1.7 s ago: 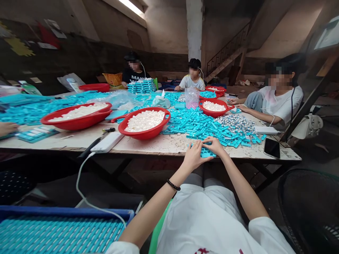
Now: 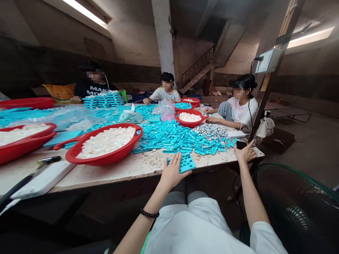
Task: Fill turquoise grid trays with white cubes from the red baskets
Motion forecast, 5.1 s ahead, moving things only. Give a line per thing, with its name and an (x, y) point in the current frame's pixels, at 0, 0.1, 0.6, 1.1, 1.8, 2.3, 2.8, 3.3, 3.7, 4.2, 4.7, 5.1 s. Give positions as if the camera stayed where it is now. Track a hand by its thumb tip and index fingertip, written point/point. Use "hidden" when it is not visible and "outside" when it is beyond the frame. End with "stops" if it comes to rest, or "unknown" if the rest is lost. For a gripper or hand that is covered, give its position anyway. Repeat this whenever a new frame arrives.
right hand: (235, 146)/(256, 141) (235, 146)/(257, 141) (236, 147)/(259, 142) (235, 145)/(244, 140) (217, 135)/(218, 137) (215, 136)/(217, 137) (201, 140)/(202, 139) (179, 153)/(179, 150) (180, 155)/(181, 154) (180, 154)/(180, 152) (180, 156)/(179, 156) (183, 156)/(178, 153)

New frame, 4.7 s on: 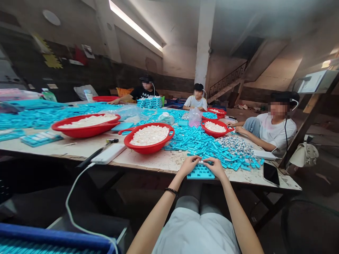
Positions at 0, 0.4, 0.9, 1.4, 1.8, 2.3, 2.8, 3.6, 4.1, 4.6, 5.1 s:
turquoise plastic strip: hidden hidden hidden hidden hidden hidden hidden (198, 154) (203, 158) stops
left hand: (199, 159)/(203, 160) (199, 160)/(203, 160) (199, 160)/(202, 161) (199, 160)/(203, 161) (199, 160)/(203, 161) (197, 160)/(202, 158) (181, 152)/(183, 150) (197, 154)/(201, 153) (201, 158)/(204, 156) stops

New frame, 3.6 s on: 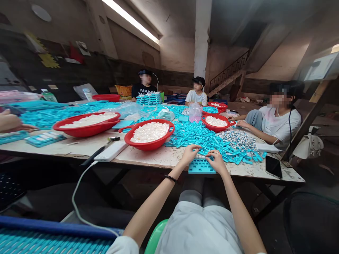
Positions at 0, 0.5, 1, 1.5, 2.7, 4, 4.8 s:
turquoise plastic strip: (199, 149) (204, 153) (204, 151) (205, 153) (207, 153) hidden hidden
right hand: (206, 157)/(205, 158) (206, 157)/(205, 158) (207, 157)/(204, 150) (207, 158)/(204, 152) (215, 158)/(206, 147) (216, 159)/(214, 162) (216, 159)/(214, 161)

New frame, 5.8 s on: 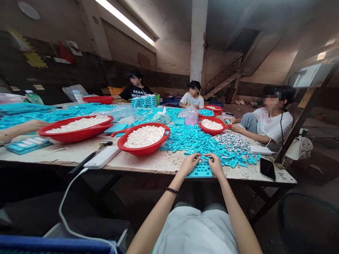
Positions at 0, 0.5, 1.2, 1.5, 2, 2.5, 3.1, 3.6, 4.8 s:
right hand: (209, 159)/(204, 156) (213, 162)/(210, 164) (213, 161)/(212, 163) (214, 160)/(213, 164) (204, 161)/(201, 160) (203, 161)/(202, 160) (203, 161)/(202, 160) (208, 158)/(205, 156) (208, 164)/(204, 163)

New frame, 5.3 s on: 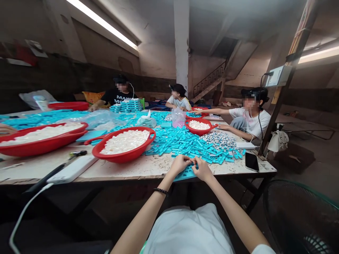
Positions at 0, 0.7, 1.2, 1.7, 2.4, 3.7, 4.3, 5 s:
turquoise grid tray: (186, 172) (186, 173) (189, 171) (189, 171) (183, 165) (178, 165) (182, 171) (181, 173)
left hand: (192, 161)/(193, 162) (192, 162)/(193, 162) (190, 163)/(191, 161) (185, 163)/(188, 158) (182, 166)/(177, 161) (177, 156)/(173, 156) (182, 161)/(179, 162) (181, 164)/(179, 166)
right hand: (195, 166)/(194, 165) (195, 167)/(195, 166) (192, 158)/(193, 158) (184, 160)/(186, 159) (186, 167)/(189, 159) (204, 200)/(201, 203) (198, 170)/(198, 170) (153, 137)/(153, 140)

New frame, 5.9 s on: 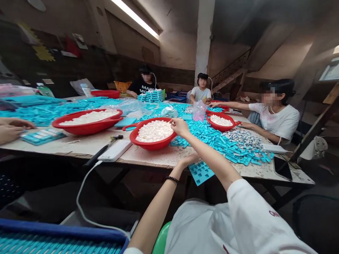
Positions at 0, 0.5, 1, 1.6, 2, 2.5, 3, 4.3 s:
turquoise grid tray: (205, 168) (205, 169) (205, 171) (205, 171) (204, 172) (204, 173) (205, 172) (209, 158)
small white cube: (171, 122) (210, 154) (206, 158) hidden hidden hidden hidden hidden
right hand: (174, 125)/(171, 123) (210, 154)/(209, 153) (207, 158)/(204, 156) (207, 160)/(203, 157) (207, 160)/(203, 158) (208, 162)/(204, 158) (208, 160)/(205, 155) (217, 160)/(215, 152)

